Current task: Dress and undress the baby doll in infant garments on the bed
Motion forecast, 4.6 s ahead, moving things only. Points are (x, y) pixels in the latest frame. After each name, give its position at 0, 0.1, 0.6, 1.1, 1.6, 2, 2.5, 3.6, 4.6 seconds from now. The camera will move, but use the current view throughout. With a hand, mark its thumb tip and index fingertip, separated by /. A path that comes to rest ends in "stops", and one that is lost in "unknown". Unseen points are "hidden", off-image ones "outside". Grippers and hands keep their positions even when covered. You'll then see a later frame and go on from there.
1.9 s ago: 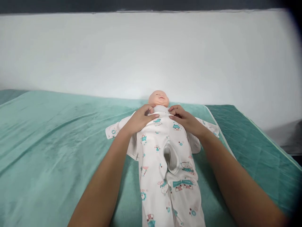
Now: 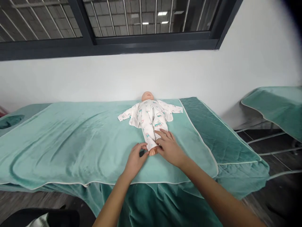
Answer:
left hand: (148, 152)/(149, 146) (149, 150)/(148, 143) (151, 143)/(151, 144) (140, 151)/(143, 148) (159, 143)/(160, 142) (161, 152)/(164, 154) (139, 129)/(142, 124) (145, 125)/(146, 119) (135, 132)/(137, 136)
right hand: (157, 146)/(157, 147) (157, 144)/(156, 145) (156, 139)/(155, 141) (161, 144)/(158, 145) (168, 142)/(169, 143) (175, 150)/(177, 153) (165, 125)/(163, 118) (160, 126)/(157, 124) (160, 129)/(160, 130)

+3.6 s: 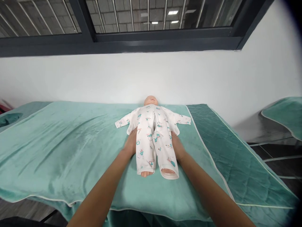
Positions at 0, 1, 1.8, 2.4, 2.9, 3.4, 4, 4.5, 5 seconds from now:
white printed baby pants: (154, 139) (152, 141) (151, 145) stops
white printed baby shirt: (152, 113) (152, 113) (151, 117) (151, 118) (149, 121) (151, 122) (152, 126) stops
left hand: (145, 137)/(146, 129) (133, 145)/(135, 150) (130, 135)/(125, 133) (129, 134)/(127, 133) (131, 132)/(128, 134) (141, 123)/(143, 126) (145, 106)/(147, 107) (149, 106)/(151, 106) (150, 105)/(152, 106)
right hand: (162, 141)/(159, 137) (163, 143)/(163, 144) (176, 130)/(176, 128) (178, 117)/(178, 122) (157, 127)/(158, 132) (163, 117)/(161, 117) (155, 107)/(154, 108) (152, 108)/(151, 108) (153, 107)/(151, 104)

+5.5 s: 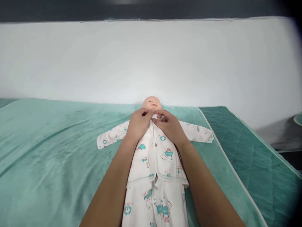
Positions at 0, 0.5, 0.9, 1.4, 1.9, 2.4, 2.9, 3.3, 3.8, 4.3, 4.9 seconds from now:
left hand: (154, 111)/(153, 117) (152, 117)/(153, 115) (152, 117)/(153, 114) (150, 117)/(151, 119) (148, 117)/(154, 115) (148, 129)/(153, 126) (152, 129)/(152, 129) (157, 128)/(153, 130) (154, 131)/(153, 130) (154, 130)/(152, 131) (153, 131)/(152, 128)
right hand: (155, 120)/(154, 114) (155, 120)/(154, 116) (155, 120)/(154, 116) (159, 112)/(155, 118) (157, 115)/(153, 121) (157, 133)/(161, 131) (160, 128)/(159, 132) (160, 126)/(158, 128) (159, 134)/(156, 131) (157, 137)/(154, 129) (156, 139)/(154, 127)

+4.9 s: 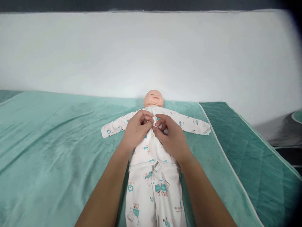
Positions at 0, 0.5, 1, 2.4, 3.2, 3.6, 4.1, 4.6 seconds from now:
left hand: (154, 121)/(153, 118) (154, 120)/(149, 119) (153, 121)/(151, 119) (155, 134)/(149, 138) (157, 134)/(154, 136) (157, 133)/(153, 135) (158, 134)/(156, 132) (156, 133)/(155, 131)
right hand: (156, 128)/(155, 118) (156, 128)/(154, 122) (157, 127)/(155, 124) (162, 137)/(167, 142) (160, 130)/(161, 139) (160, 128)/(159, 141) (162, 127)/(158, 135) (155, 133)/(155, 134)

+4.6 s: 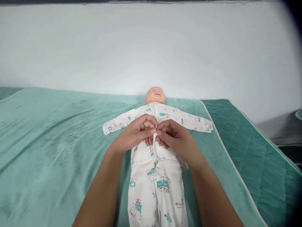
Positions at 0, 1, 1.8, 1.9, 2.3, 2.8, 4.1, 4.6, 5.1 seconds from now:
white printed baby pants: (157, 187) (157, 187) (157, 187) (157, 187) (157, 187) (157, 187) (157, 187) (158, 197) (159, 220)
left hand: (158, 129)/(157, 128) (151, 126)/(151, 129) (154, 109)/(158, 103) (154, 109)/(158, 104) (128, 126)/(125, 114) (100, 130)/(102, 119) outside/(137, 219) outside outside
right hand: (157, 130)/(157, 131) (164, 126)/(162, 126) (157, 114)/(156, 106) (159, 115)/(156, 106) (179, 120)/(178, 112) (195, 136)/(200, 125) (184, 172)/(180, 153) outside/(183, 210) outside

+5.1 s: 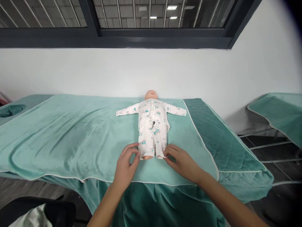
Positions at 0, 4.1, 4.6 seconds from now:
crumpled white diaper: (32, 218) outside hidden
left hand: (140, 154)/(140, 155) (29, 212)/(16, 216) unknown

